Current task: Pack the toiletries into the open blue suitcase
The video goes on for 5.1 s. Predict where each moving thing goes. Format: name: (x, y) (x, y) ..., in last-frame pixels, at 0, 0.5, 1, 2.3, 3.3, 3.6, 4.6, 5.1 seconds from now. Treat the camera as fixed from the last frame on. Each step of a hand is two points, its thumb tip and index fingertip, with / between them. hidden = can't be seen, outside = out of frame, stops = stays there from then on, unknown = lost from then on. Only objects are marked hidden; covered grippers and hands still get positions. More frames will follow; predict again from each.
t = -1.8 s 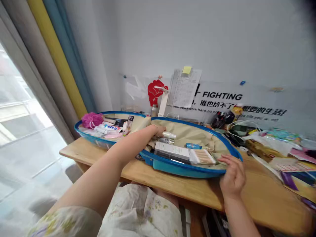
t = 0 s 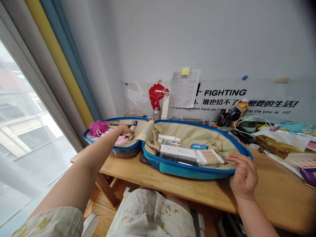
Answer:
small white box with orange label: (131, 135) (170, 129) (172, 134) stops
small white bottle: hidden hidden hidden (143, 122) (165, 137) stops
small white tube: (106, 137) (106, 137) (106, 137) (106, 137) (106, 137) (107, 137) (109, 138) (125, 116)
left hand: (134, 131)/(127, 132) (166, 130)/(166, 126) (172, 135)/(171, 132) (140, 127)/(143, 122) (164, 131)/(169, 130) (125, 125)/(128, 123) (107, 142)/(110, 138) (127, 119)/(127, 116)

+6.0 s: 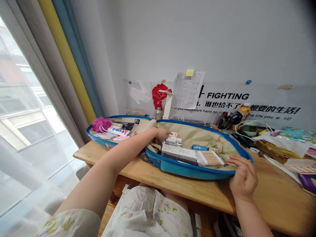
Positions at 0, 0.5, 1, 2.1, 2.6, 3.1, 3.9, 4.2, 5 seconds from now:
toothpaste tube: (119, 131) (119, 131) (120, 131) (200, 141) (201, 144) stops
white travel-size tube: hidden hidden hidden (118, 127) (118, 127) (118, 127) (120, 125) (121, 125) (170, 137)
left hand: (169, 135)/(172, 135) (118, 130)/(121, 125) (113, 135)/(118, 129) (190, 140)/(193, 134) (194, 146)/(192, 143) (167, 122)/(166, 119) (120, 129)/(119, 126) (122, 127)/(122, 124) (169, 136)/(169, 133)

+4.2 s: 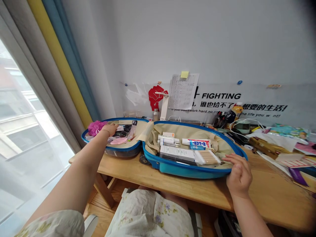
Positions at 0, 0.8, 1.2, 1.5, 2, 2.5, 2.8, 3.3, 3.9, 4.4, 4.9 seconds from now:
white travel-size tube: (118, 128) (167, 138) stops
small clear bottle: (131, 135) (131, 135) (131, 135) (131, 135) (131, 135) (132, 135) (133, 135) (134, 134) (139, 122) (184, 141) (185, 142)
left hand: (119, 130)/(119, 127) (166, 137)/(166, 134) (166, 130)/(166, 128) (136, 117)/(139, 118) (131, 133)/(129, 132) (136, 133)/(132, 134) (139, 135)/(135, 136) (138, 138)/(137, 136) (143, 129)/(142, 126) (179, 147)/(182, 145) unknown

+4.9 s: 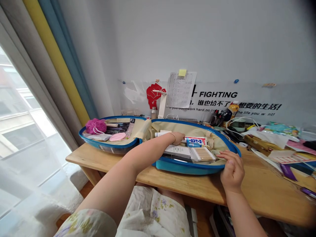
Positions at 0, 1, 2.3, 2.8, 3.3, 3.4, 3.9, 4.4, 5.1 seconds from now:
small white cream tube: (103, 137) (103, 137) (150, 111) (165, 129) (164, 133) stops
round pink sponge: (118, 137) (118, 137) (118, 137) (118, 137) (118, 137) (118, 137) (120, 136) (127, 120) (170, 153)

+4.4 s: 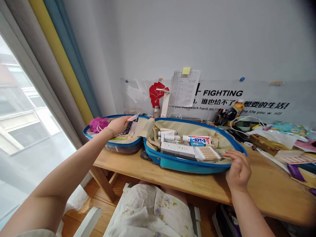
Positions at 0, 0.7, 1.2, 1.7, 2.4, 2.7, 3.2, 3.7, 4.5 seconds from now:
round pink sponge: (132, 118) (174, 152) (172, 152) (169, 150) stops
slim green sachet: hidden (123, 137) (123, 137) (123, 137) (125, 136) (128, 125) (170, 138) (174, 143) (172, 143)
left hand: (130, 121)/(133, 117) (179, 151)/(177, 150) (174, 147)/(176, 149) (118, 138)/(122, 136) (118, 141)/(120, 140) (127, 129)/(127, 130) (167, 138)/(170, 135) (168, 141)/(171, 138) (121, 139)/(123, 136)

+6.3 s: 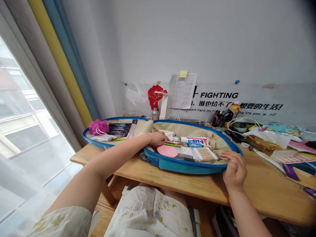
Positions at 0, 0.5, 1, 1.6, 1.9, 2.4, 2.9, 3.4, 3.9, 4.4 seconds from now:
slim green sachet: (120, 139) (120, 139) (123, 140) (159, 129) (172, 146) (174, 147) (173, 147) (170, 147) stops
magenta bath pouf: (98, 128) (98, 128) (98, 128) (98, 128) (98, 128) (98, 128) (98, 128) (98, 128) (109, 123) (194, 126)
left hand: (165, 143)/(168, 140) (125, 133)/(128, 132) (121, 141)/(123, 139) (152, 131)/(154, 128) (167, 147)/(170, 143) (170, 151)/(171, 143) (170, 145)/(172, 138) (117, 126)/(111, 117) (109, 122)/(108, 117) (182, 122)/(186, 120)

